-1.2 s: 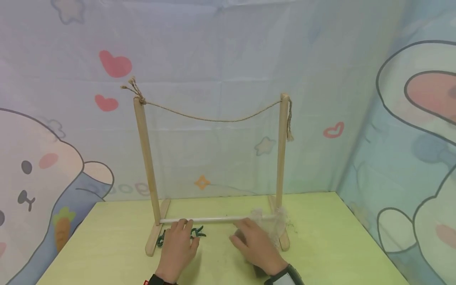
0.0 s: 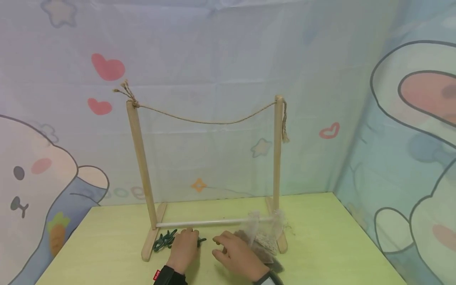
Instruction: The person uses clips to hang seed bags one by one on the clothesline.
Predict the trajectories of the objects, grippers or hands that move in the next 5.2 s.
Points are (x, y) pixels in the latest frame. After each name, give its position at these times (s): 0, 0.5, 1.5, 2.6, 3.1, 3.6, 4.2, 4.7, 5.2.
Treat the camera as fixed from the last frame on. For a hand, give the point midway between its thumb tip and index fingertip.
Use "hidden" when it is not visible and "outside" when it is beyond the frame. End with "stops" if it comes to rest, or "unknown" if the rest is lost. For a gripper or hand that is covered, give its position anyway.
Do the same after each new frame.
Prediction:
dark green clip: (199, 241) (203, 236) (218, 231) (209, 231) (207, 236) (206, 236) (199, 227) (191, 218) (186, 176)
mesh bag of brown seeds: (247, 232) (247, 232) (247, 232) (247, 232) (239, 237) (236, 239) (212, 244) (204, 252) (195, 238)
left hand: (205, 234) (211, 229) (227, 223) (216, 221) (214, 222) (213, 222) (203, 215) (194, 207) (192, 167)
right hand: (219, 238) (222, 232) (227, 229) (253, 213) (261, 216) (251, 220) (234, 224) (233, 227) (230, 201)

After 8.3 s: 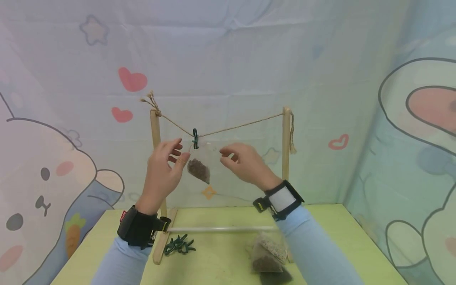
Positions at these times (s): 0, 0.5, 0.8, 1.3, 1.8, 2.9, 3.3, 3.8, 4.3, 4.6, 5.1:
dark green clip: (187, 246) (187, 246) (187, 246) (187, 246) (187, 246) (198, 248) (202, 249) (228, 238) (230, 238) (228, 240) (219, 237)
left hand: (196, 147) (191, 186) (197, 205) (196, 214) (199, 228) (200, 249) (213, 236) (231, 233) (231, 228) (230, 229) (223, 225)
right hand: (227, 156) (255, 190) (259, 208) (257, 221) (231, 237) (226, 245) (230, 239) (232, 234) (233, 236) (231, 239) (252, 224)

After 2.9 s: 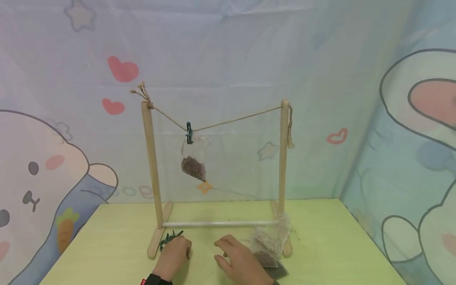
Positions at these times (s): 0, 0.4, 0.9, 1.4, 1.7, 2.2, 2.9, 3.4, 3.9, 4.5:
dark green clip: (193, 245) (197, 246) (222, 236) (225, 236) (222, 238) (213, 235) (210, 235) (210, 236) (208, 231) (206, 185)
mesh bag of pale seeds: (271, 238) (271, 238) (271, 238) (271, 238) (271, 238) (271, 238) (271, 238) (271, 238) (265, 236) (255, 221)
left hand: (196, 245) (208, 232) (226, 229) (226, 224) (226, 225) (218, 221) (216, 222) (216, 222) (214, 218) (213, 179)
right hand: (221, 242) (225, 235) (227, 231) (229, 232) (227, 235) (248, 220) (290, 217) (287, 219) (275, 218) (260, 201)

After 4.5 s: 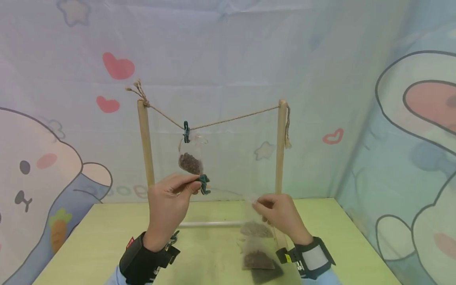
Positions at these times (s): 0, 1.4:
dark green clip: (204, 184) (204, 127)
mesh bag of pale seeds: (256, 222) (226, 173)
left hand: (210, 178) (210, 120)
right hand: (257, 200) (233, 153)

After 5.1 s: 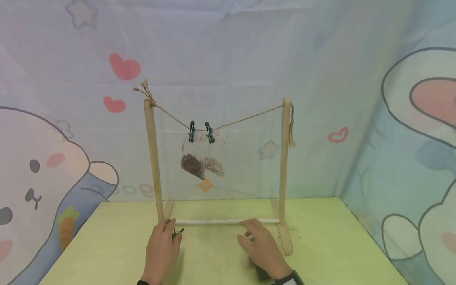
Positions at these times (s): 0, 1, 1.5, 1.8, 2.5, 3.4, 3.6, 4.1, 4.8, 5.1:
dark green clip: hidden (172, 244) (175, 243) (199, 232) (223, 237) (227, 238) (223, 235) (218, 237) stops
left hand: (189, 220) (185, 241) (190, 238) (211, 224) (234, 229) (229, 227) (225, 224) (222, 224) stops
right hand: (243, 223) (225, 238) (229, 236) (231, 228) (229, 231) (232, 231) (242, 221) (269, 221) (266, 224) (266, 227)

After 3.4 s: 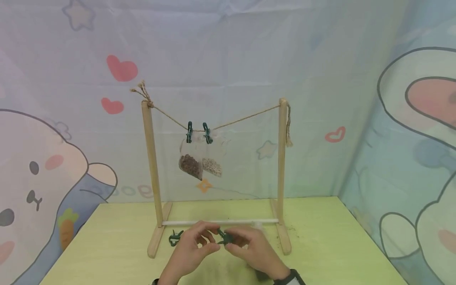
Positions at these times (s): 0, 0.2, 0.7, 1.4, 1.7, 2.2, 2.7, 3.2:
dark green clip: (225, 237) (222, 235) (217, 237) (217, 241) (216, 240) (220, 232) (223, 190) (224, 146)
mesh bag of brown seeds: (259, 228) (259, 228) (259, 250) (258, 251) (259, 251) (263, 249) (262, 209) (257, 182)
left hand: (227, 227) (224, 224) (220, 224) (221, 226) (220, 225) (225, 220) (227, 182) (227, 141)
right hand: (231, 230) (240, 221) (268, 221) (265, 224) (265, 227) (265, 223) (264, 188) (256, 159)

